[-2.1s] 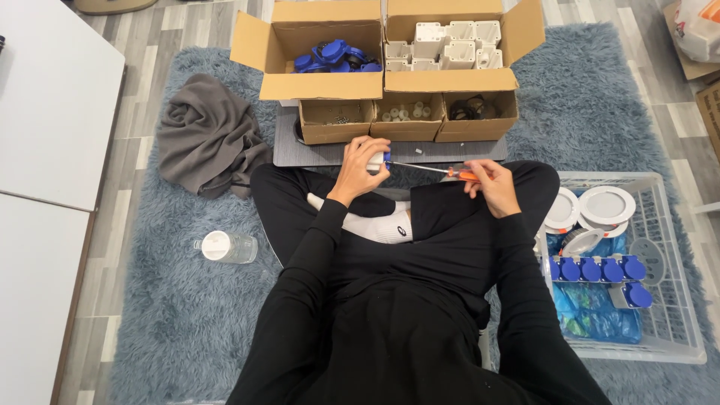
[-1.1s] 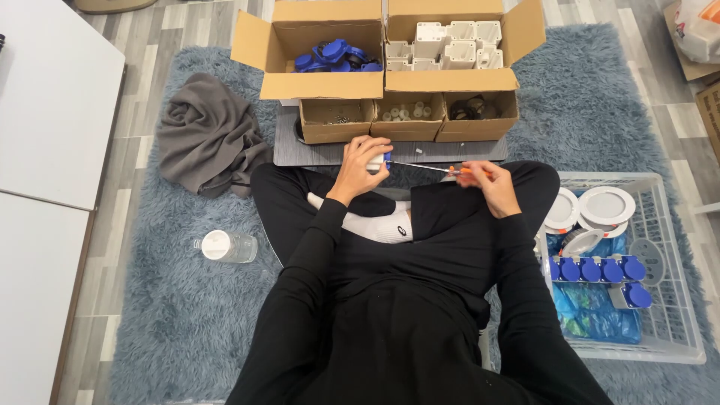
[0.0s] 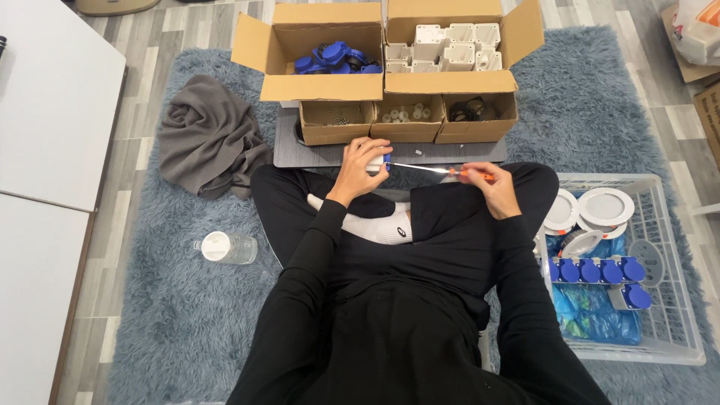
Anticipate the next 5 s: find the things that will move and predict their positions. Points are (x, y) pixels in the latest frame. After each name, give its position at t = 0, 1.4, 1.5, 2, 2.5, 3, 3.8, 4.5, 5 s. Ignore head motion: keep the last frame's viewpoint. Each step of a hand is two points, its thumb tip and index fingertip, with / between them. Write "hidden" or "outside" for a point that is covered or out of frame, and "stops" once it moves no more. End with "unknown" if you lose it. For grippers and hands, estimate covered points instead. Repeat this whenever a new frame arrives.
left hand: (385, 167)/(393, 150) (386, 167)/(392, 150) (386, 167)/(392, 150) (387, 166)/(391, 150) (387, 160)/(391, 148) (381, 143)/(383, 141) (382, 153)/(379, 143) (387, 167)/(386, 144) (389, 162)/(384, 156)
right hand: (467, 170)/(465, 163) (467, 175)/(468, 167) (467, 177)/(469, 166) (468, 171)/(468, 165) (470, 176)/(472, 167) (477, 172)/(479, 166) (479, 170)/(478, 159) (486, 164)/(481, 159) (480, 167)/(475, 163)

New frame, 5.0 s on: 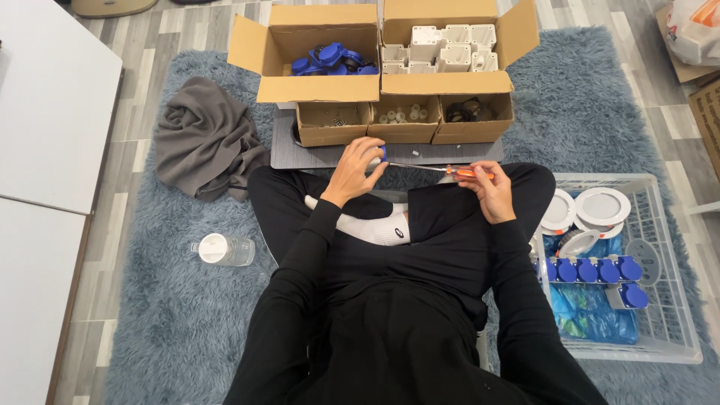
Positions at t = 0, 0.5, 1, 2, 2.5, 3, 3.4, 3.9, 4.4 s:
right hand: (478, 167)/(473, 162) (479, 167)/(474, 162) (478, 168)/(474, 162) (475, 162)/(470, 159) (465, 171)/(465, 162) (467, 165)/(460, 166) (457, 176)/(460, 161) (456, 177)/(460, 163) (460, 172)/(461, 163)

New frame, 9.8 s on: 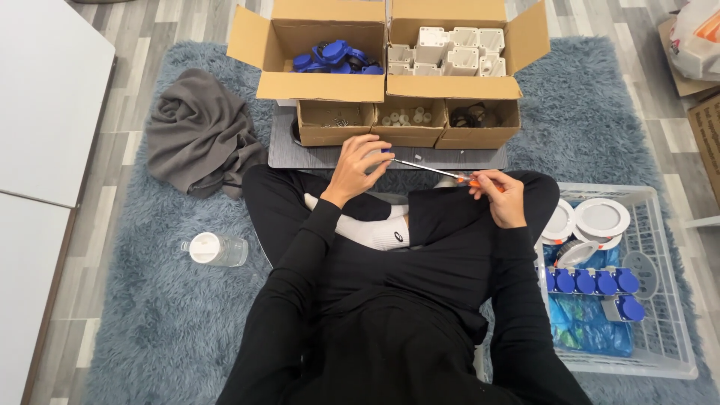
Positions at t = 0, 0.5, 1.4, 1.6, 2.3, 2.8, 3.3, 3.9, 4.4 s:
left hand: (389, 160)/(393, 156) (351, 126)/(355, 124) (384, 170)/(384, 141) (382, 172)/(385, 151) (387, 166)/(386, 159) (386, 166)/(388, 159) (385, 166)/(389, 160) stops
right hand: (481, 175)/(475, 172) (485, 174)/(478, 170) (485, 168)/(481, 163) (486, 165)/(483, 162) (480, 164)/(477, 161) (472, 166)/(470, 164) (476, 163)/(464, 164) (474, 164)/(461, 166) (462, 179)/(465, 165)

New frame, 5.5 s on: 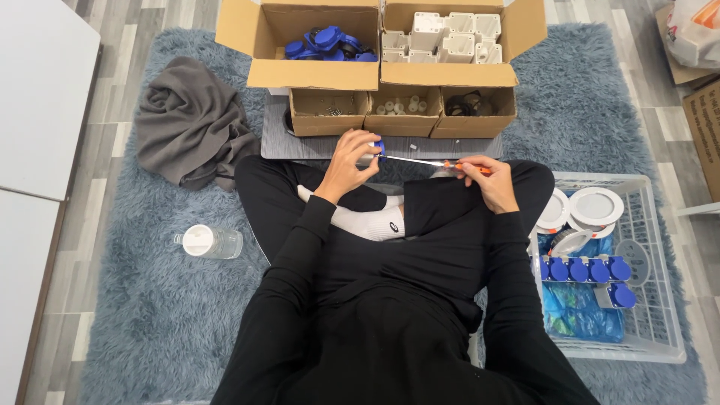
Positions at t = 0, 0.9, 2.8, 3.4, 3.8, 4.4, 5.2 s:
orange-handled screwdriver: (442, 164) (450, 184) (396, 265) stops
white plastic socket housing: (368, 153) (367, 140) (365, 151) (378, 137) (376, 139) (387, 146) (386, 134)
blue socket cover with black insert: (379, 149) (381, 140) (381, 150) (391, 137) (390, 139) (386, 133) (404, 172)
left hand: (377, 157)/(381, 150) (366, 132)/(368, 129) (184, 191)/(188, 207) (378, 160)/(398, 140) (376, 156)/(391, 146) (386, 155)/(393, 134) (422, 186)/(413, 172)
right hand: (462, 165)/(460, 159) (473, 187)/(468, 183) (634, 222)/(632, 232) (465, 191)/(480, 205) (463, 191)/(475, 207) (463, 191)/(474, 207) (453, 187)/(454, 182)

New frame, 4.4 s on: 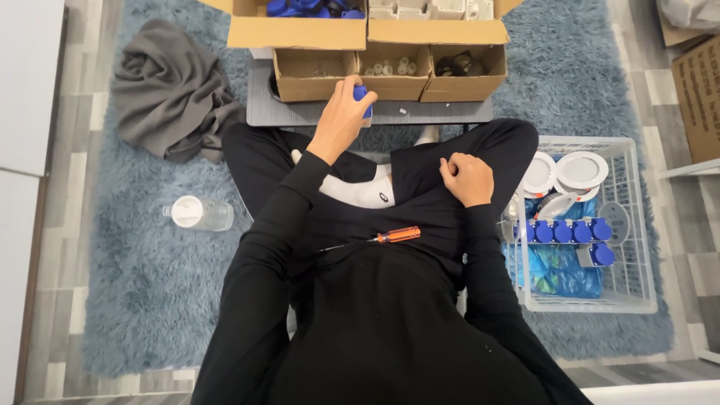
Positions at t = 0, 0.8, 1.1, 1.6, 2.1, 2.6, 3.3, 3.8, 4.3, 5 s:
orange-handled screwdriver: (377, 239) (377, 239) (377, 239) (377, 239) (377, 239) (377, 239) (395, 226) (411, 211) (409, 212) (402, 222)
white plastic socket housing: (362, 114) (354, 98) stops
blue socket cover with black insert: (362, 99) (380, 141) (381, 175) (366, 167) (352, 176) (347, 176) (323, 173) (318, 178) (320, 190) (318, 197)
thin black gasket: hidden hidden (394, 172) (413, 153) (473, 56) hidden hidden hidden hidden hidden
left hand: (364, 124)/(370, 101) (400, 155)/(389, 141) (396, 190)/(388, 175) (384, 179)/(367, 166) (352, 172)/(349, 161) (328, 163)/(344, 159) (298, 160)/(322, 154) (318, 171)/(317, 166) (340, 178)/(337, 182) (335, 178)/(333, 192)
right hand: (444, 160)/(456, 176) (433, 156)/(434, 151) (400, 161)/(389, 153) (433, 139)/(425, 139) (494, 59)/(489, 56) (414, 225)/(412, 219) (408, 234)/(407, 227) (419, 223)/(418, 206) (417, 222)/(417, 207) (409, 231)/(405, 219)

